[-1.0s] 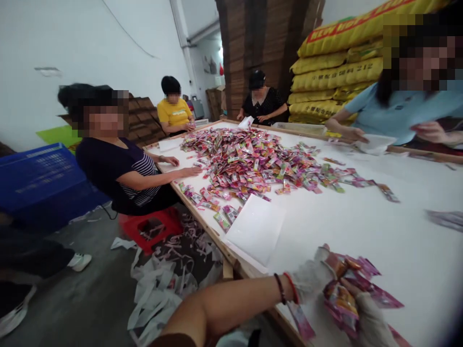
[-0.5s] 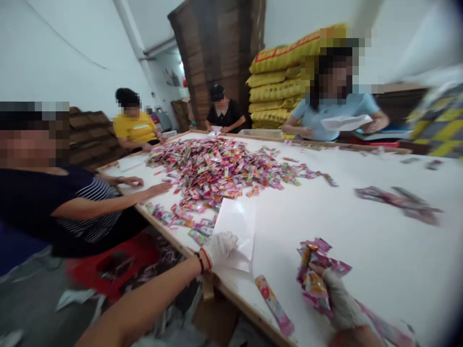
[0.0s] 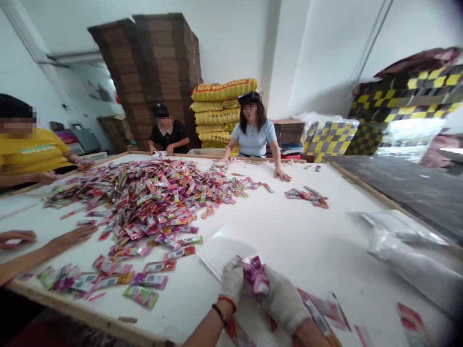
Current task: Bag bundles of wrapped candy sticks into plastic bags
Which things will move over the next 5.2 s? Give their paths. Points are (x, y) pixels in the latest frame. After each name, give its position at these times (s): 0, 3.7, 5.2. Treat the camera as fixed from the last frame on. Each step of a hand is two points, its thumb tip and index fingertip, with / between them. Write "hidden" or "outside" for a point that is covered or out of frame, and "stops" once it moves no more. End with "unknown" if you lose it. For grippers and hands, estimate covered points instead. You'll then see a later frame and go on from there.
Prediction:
bundle of wrapped candy sticks: (255, 276) (275, 215) hidden
white plastic bag: (226, 253) (258, 218) (251, 281)
left hand: (245, 265)/(248, 269) (250, 201)/(243, 208) (266, 276)/(265, 254)
right hand: (264, 289)/(261, 278) (281, 204)/(292, 209) (279, 331)/(278, 337)

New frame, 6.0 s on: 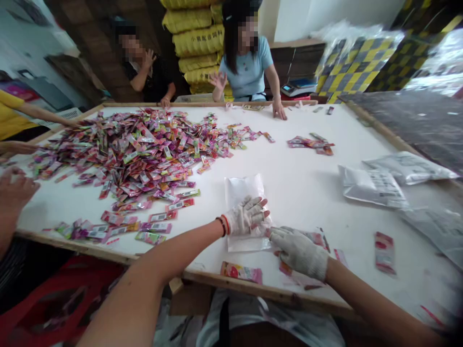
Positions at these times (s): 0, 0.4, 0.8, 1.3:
white plastic bag: (246, 210) (247, 204) (248, 200) (405, 132)
left hand: (258, 227)/(268, 214) (230, 228)/(230, 234) (230, 214)/(224, 214) (233, 225)/(228, 214)
right hand: (285, 254)/(268, 242) (274, 221)/(272, 225) (260, 212)/(263, 211) (377, 210)/(371, 204)

